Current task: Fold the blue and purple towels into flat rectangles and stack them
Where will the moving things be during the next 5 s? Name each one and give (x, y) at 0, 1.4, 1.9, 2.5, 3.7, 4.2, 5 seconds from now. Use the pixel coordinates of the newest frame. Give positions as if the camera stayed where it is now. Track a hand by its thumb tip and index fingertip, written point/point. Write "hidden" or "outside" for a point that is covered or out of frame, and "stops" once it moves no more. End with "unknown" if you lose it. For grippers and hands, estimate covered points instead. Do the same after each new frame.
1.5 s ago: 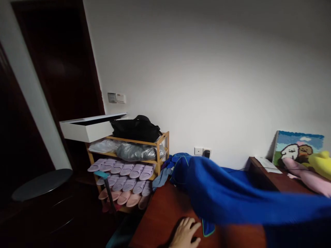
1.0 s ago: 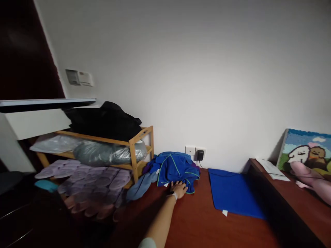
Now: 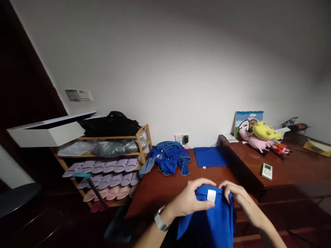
blue towel with white tag: (209, 222) (197, 221) (193, 173) (194, 195) stops
blue towel with green trim: (173, 162) (173, 162) (173, 162) (173, 162) (175, 153) (175, 160) (175, 160)
left hand: (214, 203)/(215, 186) (137, 184)/(137, 187) (134, 179)/(135, 178) (140, 219)/(145, 214) (180, 157)/(175, 157) (159, 185)/(159, 178) (162, 181)/(161, 174)
right hand: (231, 191)/(231, 205) (251, 201)/(257, 200) (243, 177)/(242, 174) (242, 208)/(240, 206) (214, 182)/(214, 175) (215, 179)/(216, 174) (205, 175)/(207, 169)

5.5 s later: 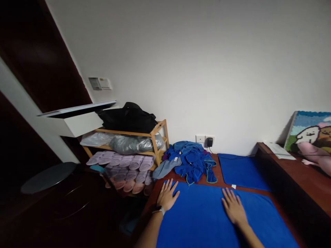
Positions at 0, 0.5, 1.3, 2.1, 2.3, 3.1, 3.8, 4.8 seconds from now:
left hand: (179, 191)/(178, 181) (179, 191)/(178, 180) (179, 192)/(178, 181) (177, 212)/(179, 198) (175, 222)/(176, 206) (174, 217)/(175, 204) (173, 217)/(175, 204) outside
right hand: (222, 199)/(223, 189) (266, 208)/(267, 199) (219, 200)/(221, 189) (217, 214)/(218, 199) (191, 219)/(193, 203) (285, 240)/(286, 225) (256, 241)/(257, 223) (273, 200)/(269, 198)

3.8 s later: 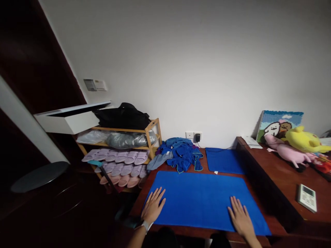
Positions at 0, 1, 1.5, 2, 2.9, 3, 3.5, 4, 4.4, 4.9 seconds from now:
blue towel with white tag: (203, 199) (203, 199) (197, 197) (188, 200) (175, 199) (172, 202) (179, 207) (227, 240) (262, 218) (203, 198)
left hand: (164, 199)/(166, 189) (228, 223)/(230, 222) unknown
right hand: (228, 210)/(230, 199) (243, 180)/(242, 180) (240, 177)/(240, 179) (217, 163)/(216, 164) (159, 176)/(155, 175) (159, 174)/(156, 172) (207, 172)/(205, 171) (264, 193)/(252, 191) (280, 190)/(270, 177) (189, 182)/(182, 173)

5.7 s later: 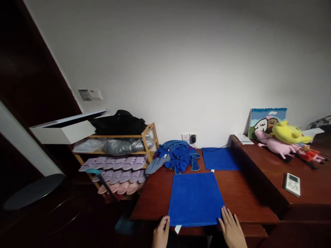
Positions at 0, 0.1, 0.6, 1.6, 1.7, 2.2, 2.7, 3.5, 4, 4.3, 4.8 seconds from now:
left hand: (169, 218)/(171, 218) (169, 218)/(170, 218) (186, 206)/(188, 203) (184, 194)/(182, 185) (194, 190)/(193, 181) (183, 180)/(182, 174) (202, 183)/(202, 175) (190, 180)/(190, 175) (185, 187)/(182, 179) (186, 183)/(183, 177) (186, 194)/(184, 185)
right hand: (219, 220)/(218, 211) (218, 209)/(217, 200) (213, 207)/(216, 196) (208, 181)/(211, 175) (208, 181)/(211, 175) (208, 182)/(211, 175) (208, 181)/(211, 175) (208, 181)/(211, 175) (208, 181)/(211, 174) (207, 179)/(210, 173) (209, 193)/(210, 185)

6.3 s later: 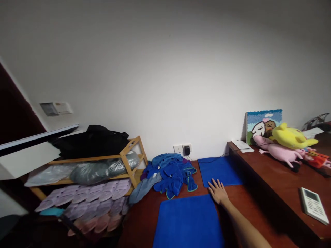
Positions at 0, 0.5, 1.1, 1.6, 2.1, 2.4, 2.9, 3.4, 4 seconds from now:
blue towel with white tag: (187, 224) (187, 224) (186, 246) outside (225, 173) (221, 164) (222, 178) stops
folded blue towel: (219, 172) (225, 186) (225, 186) (225, 186) (225, 186) (225, 186) hidden hidden hidden
right hand: (209, 188)/(209, 182) (211, 203)/(210, 194) outside outside (248, 152)/(244, 151) (246, 165)/(241, 162) (249, 191)/(245, 188) (252, 199)/(247, 193) (214, 188)/(213, 181)

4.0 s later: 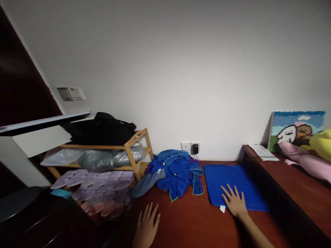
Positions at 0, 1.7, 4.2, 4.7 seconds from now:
blue towel with white tag: (178, 176) outside outside outside
left hand: (157, 215)/(157, 204) outside outside/(112, 239) outside

